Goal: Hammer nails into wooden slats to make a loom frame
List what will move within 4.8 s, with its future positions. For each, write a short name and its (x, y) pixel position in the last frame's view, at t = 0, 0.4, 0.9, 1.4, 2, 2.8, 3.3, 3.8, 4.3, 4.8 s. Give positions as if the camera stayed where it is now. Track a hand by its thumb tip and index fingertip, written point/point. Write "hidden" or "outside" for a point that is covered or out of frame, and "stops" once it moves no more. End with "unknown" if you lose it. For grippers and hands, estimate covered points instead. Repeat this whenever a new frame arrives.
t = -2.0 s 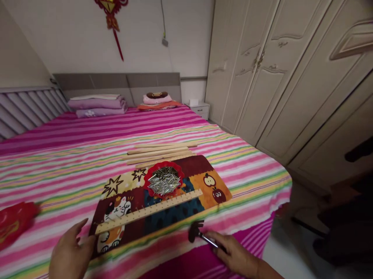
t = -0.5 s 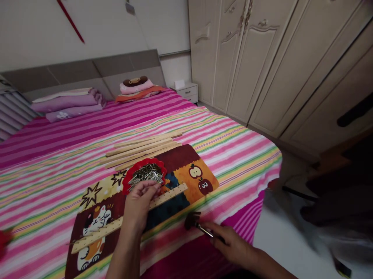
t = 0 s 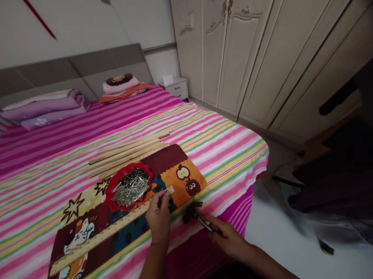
claw hammer: (203, 222) (204, 221) (193, 197) (188, 199) (206, 220) (206, 219) (206, 219) (207, 219) (196, 206) (180, 203)
small steel nail: hidden hidden hidden hidden hidden (140, 185) (162, 195) stops
left hand: (168, 192)/(167, 191) (169, 191)/(168, 190) (170, 192)/(171, 191) (170, 193)/(173, 192) (133, 184)/(136, 182) (141, 187)/(142, 183) (164, 196)/(162, 192) (163, 195)/(164, 192) (166, 194)/(168, 194) (166, 197)/(169, 195)
right hand: (209, 234)/(198, 221) (211, 234)/(199, 221) (200, 206)/(188, 190) (196, 207)/(184, 191) (212, 228)/(203, 214) (214, 226)/(204, 214) (215, 227)/(204, 214) (214, 227)/(204, 215) (206, 217)/(193, 201) (189, 213)/(175, 197)

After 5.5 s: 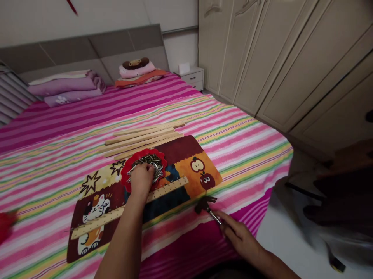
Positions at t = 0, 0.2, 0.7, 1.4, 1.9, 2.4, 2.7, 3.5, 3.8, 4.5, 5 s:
claw hammer: (214, 216) (214, 217) (213, 217) (214, 217) (214, 216) (214, 217) (214, 217) (188, 198) (209, 216) (213, 217) (212, 217)
small steel nail: hidden hidden (151, 168) (167, 186) (172, 188) (172, 185) (173, 185) (170, 186) hidden hidden hidden
left hand: (153, 166)/(152, 169) (156, 165)/(155, 168) (154, 166)/(151, 167) (170, 187)/(166, 184) (173, 188)/(171, 187) (172, 186)/(171, 185) (174, 186)/(173, 185) (174, 189)/(177, 190) (175, 190)/(176, 187) (130, 170)/(133, 169) (134, 172)/(134, 170)
right hand: (222, 224)/(211, 211) (222, 224)/(210, 211) (221, 224)/(210, 211) (221, 225)/(211, 212) (221, 225)/(211, 212) (221, 225)/(211, 212) (221, 225)/(211, 212) (198, 208)/(183, 190) (217, 226)/(204, 207) (219, 224)/(210, 212) (220, 225)/(209, 212)

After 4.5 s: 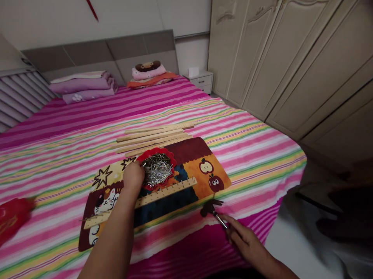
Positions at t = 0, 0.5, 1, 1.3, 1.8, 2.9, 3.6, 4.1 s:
claw hammer: (221, 220) (220, 219) (221, 220) (220, 219) (221, 220) (209, 204) (218, 221) (222, 219)
small steel nail: hidden (145, 167) (166, 188) (175, 190) (173, 188) (178, 186) hidden hidden
left hand: (140, 167)/(142, 166) (146, 168)/(145, 167) (167, 191)/(166, 186) (178, 194)/(174, 189) (176, 189)/(172, 187) (179, 189)/(180, 188) (177, 191)/(178, 189) (140, 167)/(142, 168)
right hand: (227, 227)/(217, 214) (228, 229)/(217, 215) (228, 228)/(217, 215) (228, 229)/(217, 215) (228, 228)/(218, 215) (218, 216)/(204, 197) (227, 232)/(214, 213) (228, 228)/(219, 214)

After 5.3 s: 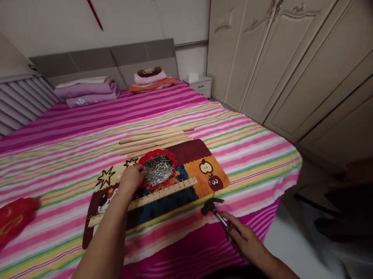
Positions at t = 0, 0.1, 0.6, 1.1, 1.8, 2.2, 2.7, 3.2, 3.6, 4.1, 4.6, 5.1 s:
claw hammer: (221, 219) (221, 219) (220, 217) (220, 217) (219, 216) (189, 195) (212, 222) (217, 221) stops
small steel nail: hidden (147, 171) (149, 171) (173, 187) (174, 186) (175, 189) hidden hidden hidden hidden hidden hidden
small steel nail: hidden hidden hidden hidden hidden hidden hidden hidden hidden (154, 181) (161, 194) (166, 191)
left hand: (144, 172)/(146, 172) (145, 172)/(146, 173) (152, 171)/(149, 172) (174, 188)/(173, 187) (173, 190)/(175, 189) (174, 191)/(177, 191) (173, 192)/(174, 189) (149, 175)/(149, 176) (151, 176)/(152, 180) (157, 180)/(154, 179) (162, 197)/(159, 191) (167, 192)/(163, 192)
right hand: (226, 225)/(218, 212) (226, 225)/(217, 212) (226, 225)/(217, 212) (227, 227)/(218, 213) (227, 225)/(215, 211) (197, 206)/(184, 190) (221, 232)/(207, 214) (224, 228)/(214, 215) stops

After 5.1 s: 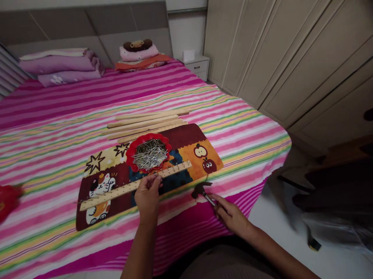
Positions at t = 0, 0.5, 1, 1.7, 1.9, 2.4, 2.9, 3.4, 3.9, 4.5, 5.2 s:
claw hammer: (209, 199) (210, 200) (200, 199) (194, 197) (207, 202) (209, 199) (209, 199) (208, 199) (208, 199) (208, 199) (192, 196)
small steel nail: hidden hidden hidden hidden hidden hidden (139, 160) (138, 163) (151, 177) (155, 175) (157, 176)
left hand: (160, 176)/(157, 176) (161, 174)/(160, 174) (162, 176)/(163, 174) (163, 176)/(164, 175) (154, 176)/(155, 174) (149, 164)/(149, 167) (143, 159)/(140, 160) (141, 167)/(137, 159) (152, 178)/(149, 176) (156, 176)/(155, 177) (157, 179)/(159, 178)
right hand: (215, 206)/(207, 196) (216, 206)/(207, 195) (207, 206)/(195, 192) (202, 206)/(187, 191) (213, 209)/(201, 195) (215, 206)/(206, 195) (215, 205)/(206, 195) (215, 205)/(206, 195) (215, 205)/(206, 195) (215, 206)/(206, 195) (200, 204)/(188, 190)

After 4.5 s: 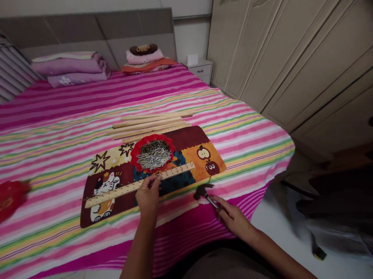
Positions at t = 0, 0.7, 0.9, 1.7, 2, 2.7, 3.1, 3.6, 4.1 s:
claw hammer: (211, 201) (196, 197) (182, 187) (206, 204) stops
small steel nail: hidden hidden hidden hidden hidden (140, 165) (143, 175) (139, 182) (150, 183)
left hand: (160, 176)/(158, 177) (161, 179)/(162, 178) (161, 179)/(163, 178) (147, 174)/(148, 171) (145, 162)/(147, 162) (142, 167)/(141, 161) (144, 176)/(141, 175) (141, 182)/(134, 176) (151, 184)/(148, 182)
right hand: (217, 208)/(209, 197) (204, 205)/(191, 191) (189, 196)/(176, 180) (210, 210)/(202, 199) stops

